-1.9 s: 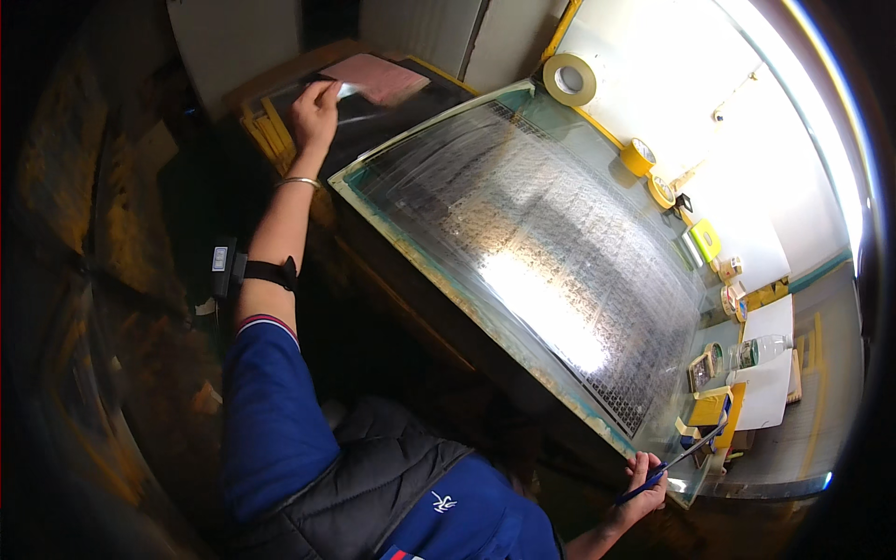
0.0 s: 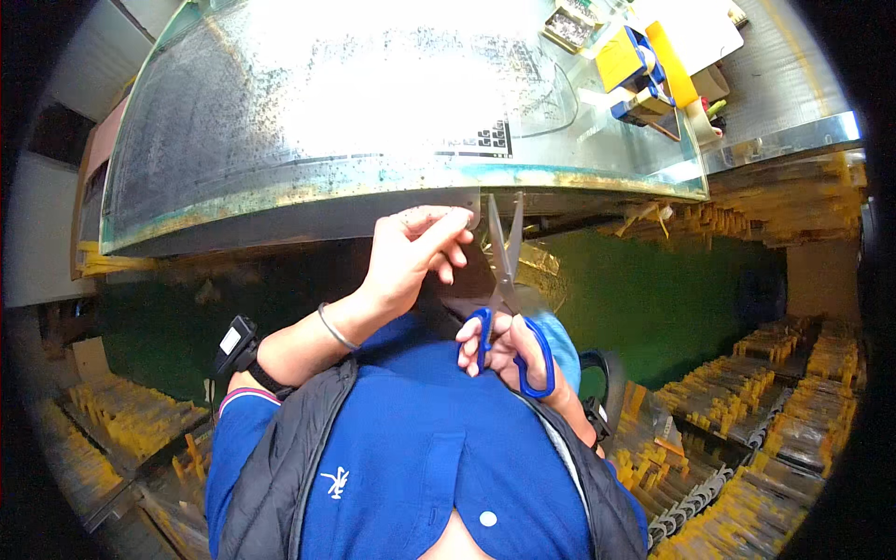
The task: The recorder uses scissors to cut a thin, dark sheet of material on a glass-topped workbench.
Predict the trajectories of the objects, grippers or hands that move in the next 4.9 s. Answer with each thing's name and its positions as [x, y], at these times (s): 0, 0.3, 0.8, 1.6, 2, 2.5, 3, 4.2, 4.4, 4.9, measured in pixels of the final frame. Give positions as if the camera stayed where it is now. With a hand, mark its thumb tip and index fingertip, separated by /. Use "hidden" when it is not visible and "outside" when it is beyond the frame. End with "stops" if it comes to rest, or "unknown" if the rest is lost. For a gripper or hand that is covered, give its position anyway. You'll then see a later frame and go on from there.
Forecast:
thin dark translucent plastic sheet: [301, 140] [305, 136] [316, 141] [313, 174] [313, 198] [316, 211] [318, 222] [301, 163] [307, 164] [315, 179]
left hand: [458, 225]/[467, 230] [463, 211]/[472, 205] [474, 221]/[481, 215] [469, 257]/[474, 256] [467, 288]/[474, 284] [467, 303]/[475, 297] [469, 308]/[474, 304] [450, 238]/[453, 243] [456, 241]/[458, 245] [472, 262]/[470, 274]
right hand: [515, 307]/[469, 325] [524, 295]/[468, 342] [480, 311]/[463, 342] [471, 318]/[471, 339] [473, 316]/[468, 337] [475, 313]/[469, 333] [480, 310]/[474, 332] [471, 332]/[484, 352] [468, 332]/[487, 352] [465, 321]/[478, 342]

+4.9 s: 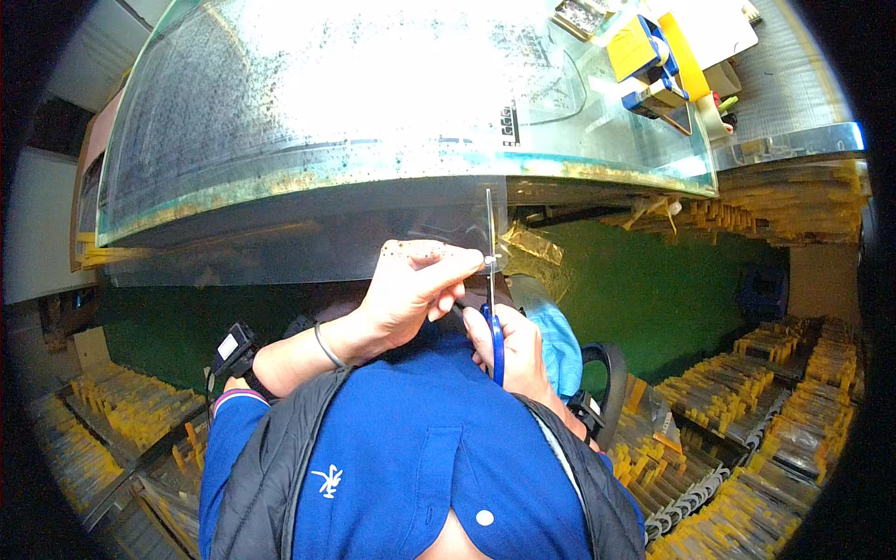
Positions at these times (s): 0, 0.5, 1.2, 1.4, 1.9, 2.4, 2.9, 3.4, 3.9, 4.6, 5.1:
blue-handled scissors: [493, 291] [500, 285] [504, 270] [503, 270] [569, 203] [524, 90] [498, 186] [525, 258] [511, 289] [499, 297] [500, 294]
thin dark translucent plastic sheet: [311, 171] [319, 196] [327, 209] [325, 208] [332, 188] [285, 157] [258, 136] [289, 113] [313, 119] [316, 134] [315, 164]
left hand: [474, 259]/[471, 270] [484, 286]/[485, 301] [495, 307]/[498, 323] [495, 305]/[502, 323] [481, 317]/[480, 333] [350, 258]/[384, 262] outside [438, 216]/[451, 232] [476, 212]/[481, 204] [481, 226]/[490, 226] [478, 251]/[484, 250]
right hand: [466, 318]/[479, 339] [475, 311]/[478, 325] [478, 292]/[494, 314] [477, 294]/[489, 310] [528, 203]/[548, 188] [519, 122]/[533, 104] [442, 223]/[456, 226] [500, 275]/[480, 277] [537, 300]/[474, 343] [476, 315]/[468, 342] [475, 318]/[473, 341]

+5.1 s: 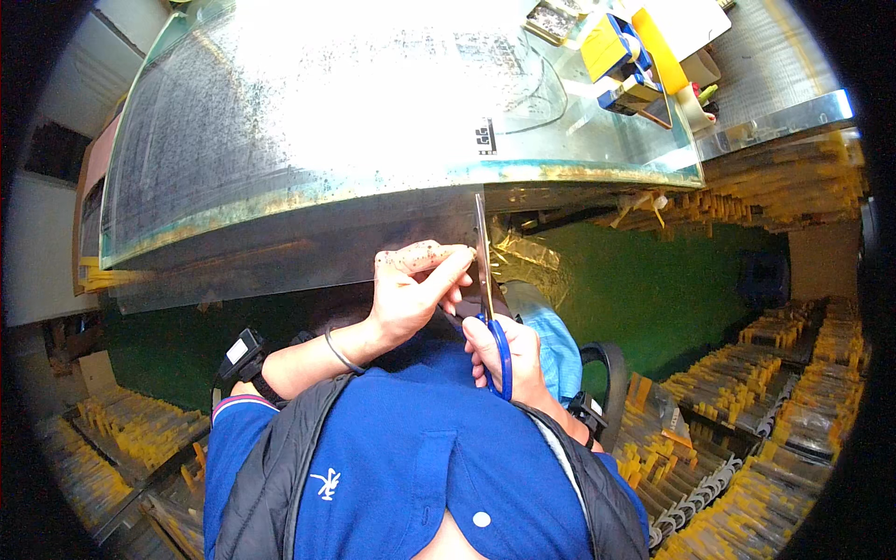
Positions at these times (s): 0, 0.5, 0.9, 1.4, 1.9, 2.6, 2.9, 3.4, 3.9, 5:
blue-handled scissors: [489, 300] [489, 298] [490, 297] [492, 294] [487, 314] [486, 300] [482, 309] [479, 296] [485, 289] [488, 277]
thin dark translucent plastic sheet: [302, 185] [304, 213] [307, 230] [309, 239] [281, 173] [281, 176] [288, 182] [293, 199] [304, 217] [309, 234]
left hand: [462, 258]/[469, 258] [464, 297]/[469, 295] [461, 315]/[467, 308] [459, 326]/[462, 323] [417, 240]/[430, 245] [430, 246]/[434, 250] [442, 253]/[445, 256] [456, 273]/[459, 279] [467, 299]/[469, 308] [478, 324]/[476, 345]
right hand: [464, 324]/[465, 347] [467, 323]/[467, 343] [470, 318]/[467, 340] [473, 310]/[468, 336] [475, 337]/[484, 351] [478, 329]/[485, 350] [462, 337]/[482, 356] [458, 323]/[471, 338] [462, 318]/[471, 331] [462, 295]/[473, 319]

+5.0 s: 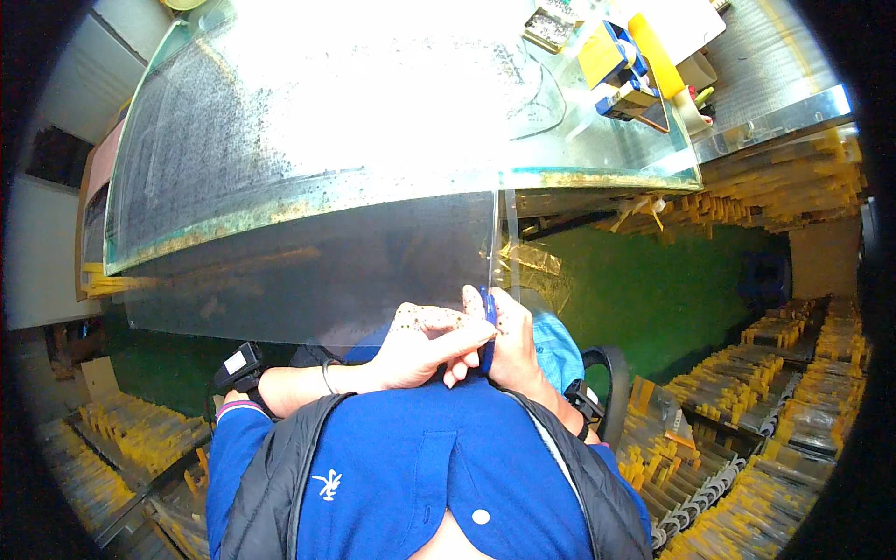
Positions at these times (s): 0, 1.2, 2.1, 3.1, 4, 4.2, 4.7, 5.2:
blue-handled scissors: [491, 281] [522, 242] [525, 229] [488, 312] [486, 305] [489, 301] stops
thin dark translucent plastic sheet: [316, 241] [207, 213] [290, 154] [306, 169] [302, 214] [306, 226] [312, 242] [311, 248]
left hand: [483, 326]/[480, 348] [120, 79]/[126, 72] [441, 294]/[445, 307] [468, 239]/[476, 237] [461, 285]/[469, 286] [463, 303]/[469, 300] [463, 322]/[470, 312] [460, 327]/[467, 317]
right hand: [466, 299]/[477, 322] [475, 261]/[487, 259] [491, 244]/[486, 247] [466, 334]/[462, 359] [464, 331]/[468, 350] [468, 326]/[468, 347] [478, 316]/[471, 343] [475, 317]/[473, 342]

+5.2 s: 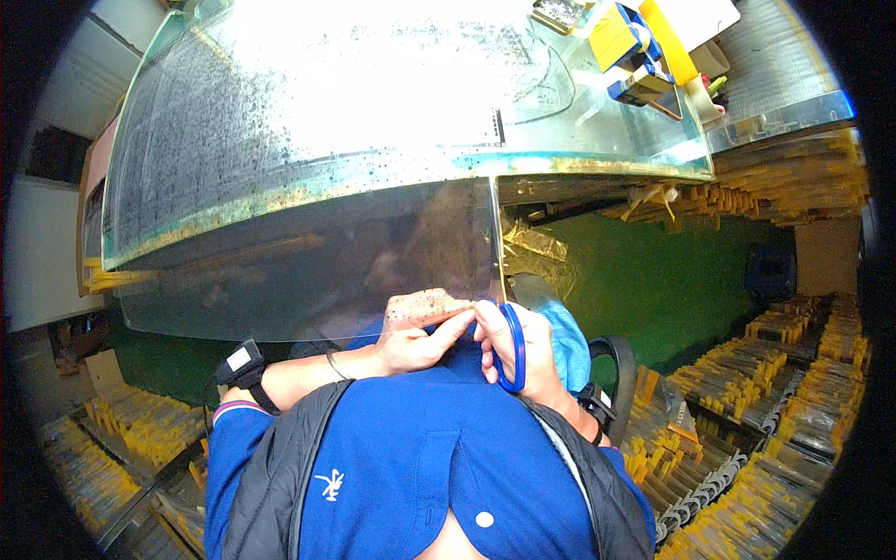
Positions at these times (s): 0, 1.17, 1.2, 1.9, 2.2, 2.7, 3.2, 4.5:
blue-handled scissors: [501, 288] [492, 307] [492, 308] [488, 293] [492, 286] [501, 282] [500, 272] [490, 188]
thin dark translucent plastic sheet: [311, 235] [284, 176] [285, 176] [300, 187] [307, 202] [318, 218] [323, 231] [252, 161]
left hand: [465, 316]/[473, 306] [441, 241]/[442, 248] [443, 241]/[444, 248] [463, 255]/[463, 262] [471, 275]/[474, 285] [482, 299]/[477, 322] [490, 318]/[483, 335] outside
right hand: [482, 308]/[479, 333] [472, 337]/[488, 355] [471, 338]/[489, 356] [466, 321]/[485, 336] [470, 316]/[480, 327] [476, 315]/[488, 323] [479, 301]/[496, 315] [431, 227]/[443, 229]

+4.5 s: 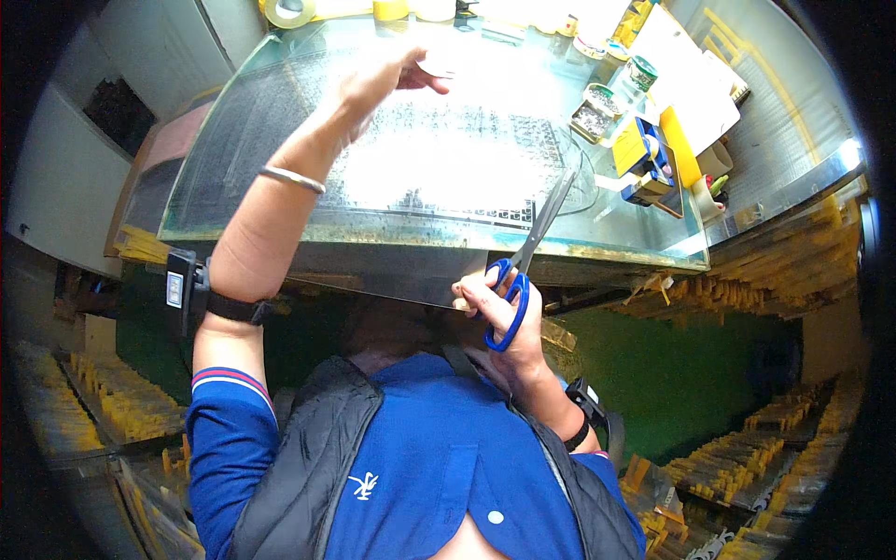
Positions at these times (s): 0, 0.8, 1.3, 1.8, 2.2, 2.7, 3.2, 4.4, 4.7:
blue-handled scissors: [522, 258] [503, 339] [499, 348] [501, 347] [504, 348] [509, 347] [513, 343] [508, 352] [505, 360]
thin dark translucent plastic sheet: [343, 196] [359, 191] [368, 203] [370, 222] [368, 241] [367, 255] [369, 262] [365, 212] [370, 213]
left hand: [426, 50]/[442, 61] [478, 279]/[484, 274] [492, 286]/[498, 286] [490, 305]/[495, 305] [486, 328]/[491, 331] [487, 349]/[492, 348] [485, 360]/[492, 356] [473, 290]/[473, 299] [482, 294]/[483, 300]
right hand: [474, 280]/[482, 284] [519, 352]/[471, 385] [482, 362]/[472, 386] [481, 366]/[479, 384] [482, 363]/[480, 384] [488, 361]/[486, 382] [496, 355]/[488, 379] [500, 377]/[501, 396] [485, 379]/[496, 401]

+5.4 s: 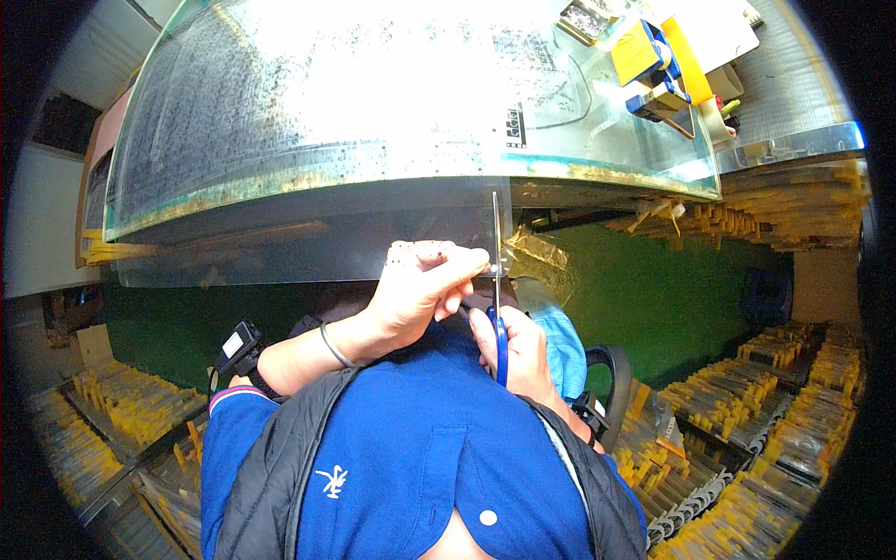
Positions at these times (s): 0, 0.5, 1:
thin dark translucent plastic sheet: [315, 171] [325, 191] [332, 211]
left hand: [479, 259]/[478, 274] [492, 287]/[486, 309] [503, 310]/[495, 335]
right hand: [472, 321]/[485, 338] [479, 317]/[483, 329] [486, 315]/[493, 319]

